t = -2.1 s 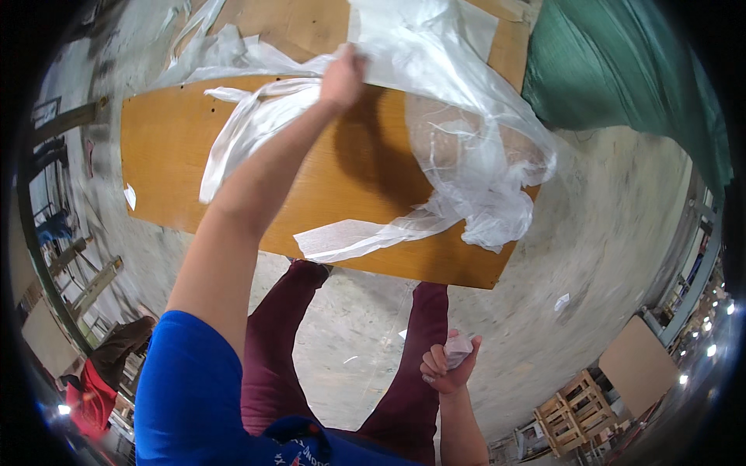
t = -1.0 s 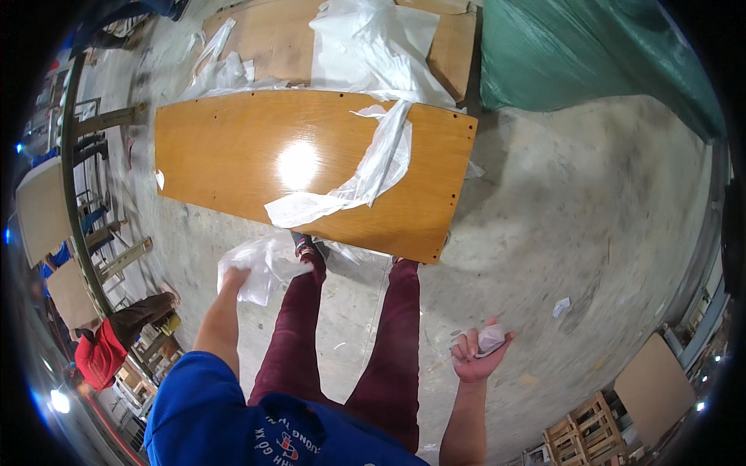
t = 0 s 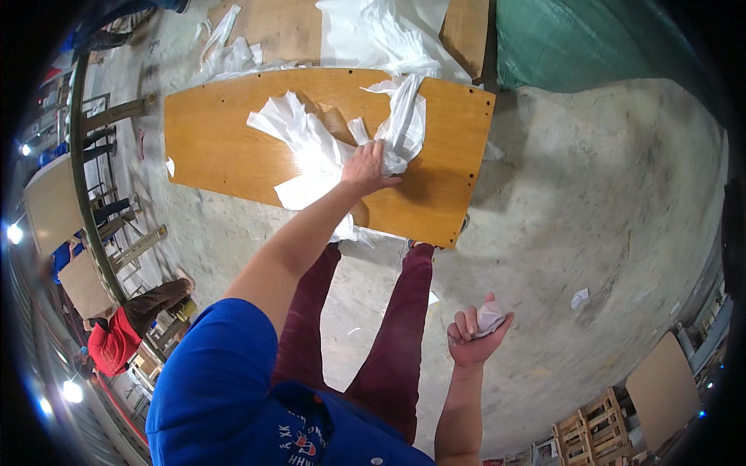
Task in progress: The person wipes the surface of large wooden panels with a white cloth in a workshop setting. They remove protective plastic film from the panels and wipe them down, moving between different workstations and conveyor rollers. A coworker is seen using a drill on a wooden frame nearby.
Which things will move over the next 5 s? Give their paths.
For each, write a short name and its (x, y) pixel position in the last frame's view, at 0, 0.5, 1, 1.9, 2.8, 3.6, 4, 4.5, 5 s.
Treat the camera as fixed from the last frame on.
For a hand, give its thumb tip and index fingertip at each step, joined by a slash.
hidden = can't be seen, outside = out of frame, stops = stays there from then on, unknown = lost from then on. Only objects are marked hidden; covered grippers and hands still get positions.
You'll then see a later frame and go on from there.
white plastic film: (338, 146) (362, 104) (362, 85) hidden hidden hidden hidden hidden hidden
large glossy wooden panel: (329, 149) (329, 149) (329, 149) (329, 149) (329, 149) (329, 149) (329, 149) (279, 117) (271, 124)
small white wadded cloth: (490, 318) (498, 320) (492, 306) (530, 341) (574, 325) (185, 277) (177, 249) (174, 212) (193, 218)
left hand: (396, 180)/(380, 140) (370, 57)/(367, 49) (392, 96)/(386, 88) unknown
right hand: (513, 313)/(492, 293) (522, 317)/(503, 294) (519, 301)/(496, 276) (554, 345)/(550, 326) (585, 323)/(589, 294) (187, 268)/(169, 258) (179, 232)/(165, 232) (178, 204)/(169, 198) (202, 213)/(188, 204)

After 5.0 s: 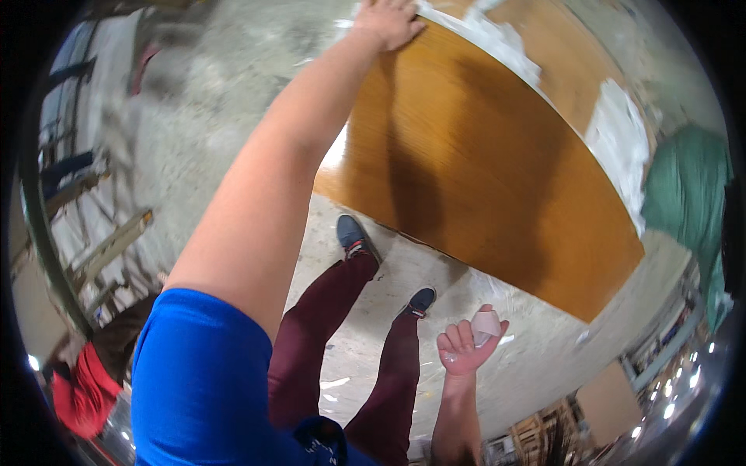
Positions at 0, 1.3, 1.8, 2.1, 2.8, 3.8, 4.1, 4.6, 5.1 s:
large glossy wooden panel: (472, 157) (432, 236) stops
small white wadded cloth: (485, 327) (364, 276) (312, 253) (310, 249) (310, 248) (321, 180) (326, 147) (337, 91) (343, 81)
left hand: (421, 20)/(410, 1) (396, 358)/(397, 345) (410, 359)/(405, 348) (405, 363)/(401, 356) (414, 362)/(413, 354) (430, 295)/(424, 281) (427, 258)/(417, 237) stops
right hand: (508, 323)/(491, 308) (366, 273)/(356, 268) (305, 252)/(303, 247) (303, 253)/(301, 241) (302, 254)/(301, 236) (313, 179)/(315, 165) (316, 147)/(318, 132) (327, 86)/(332, 73) (334, 72)/(339, 68)

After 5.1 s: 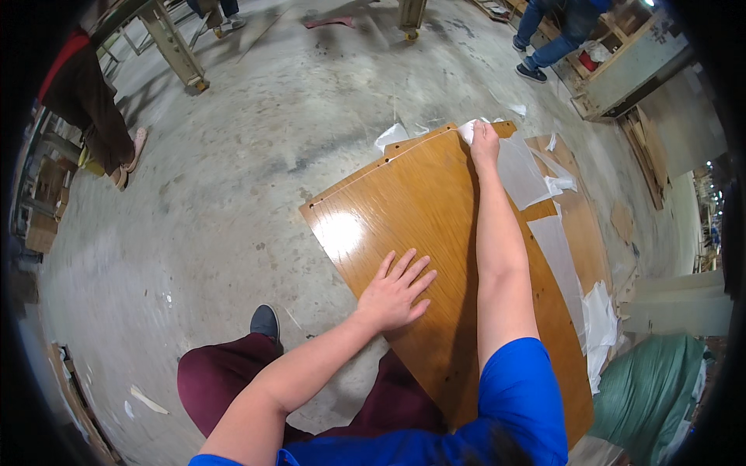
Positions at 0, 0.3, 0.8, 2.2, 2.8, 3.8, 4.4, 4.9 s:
small white wadded cloth: (471, 132) (478, 142) (485, 154) (551, 272) (573, 328) (586, 383) (589, 401) (591, 421)
left hand: (428, 303)/(433, 272) (426, 302)/(431, 270) (425, 301)/(429, 270) (414, 290)/(423, 263) (414, 286)/(423, 260) (495, 417)/(515, 401) unknown
right hand: (477, 118)/(474, 124) (485, 128)/(482, 133) (495, 142)/(492, 148) (563, 268)/(557, 267) (585, 325)/(579, 323) (597, 383)/(591, 381) (599, 402)/(594, 399) (601, 423)/(596, 421)

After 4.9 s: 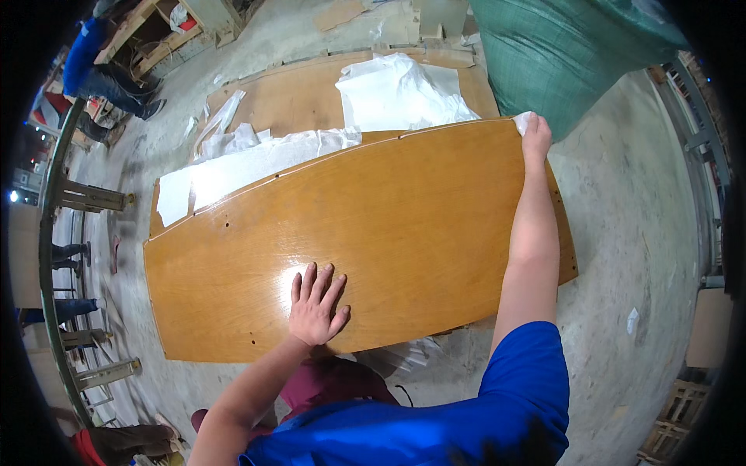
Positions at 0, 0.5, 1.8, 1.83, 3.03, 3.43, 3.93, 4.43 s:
small white wadded cloth: (523, 122) (535, 124) (571, 191) (570, 192) (585, 262) (581, 268) (503, 233) (247, 270)
right hand: (532, 107)/(529, 113) (545, 110)/(542, 114) (579, 176)/(576, 182) (580, 178)/(577, 184) (598, 251)/(593, 255) (593, 258)/(590, 261) (509, 234)/(499, 217) (242, 267)/(246, 263)

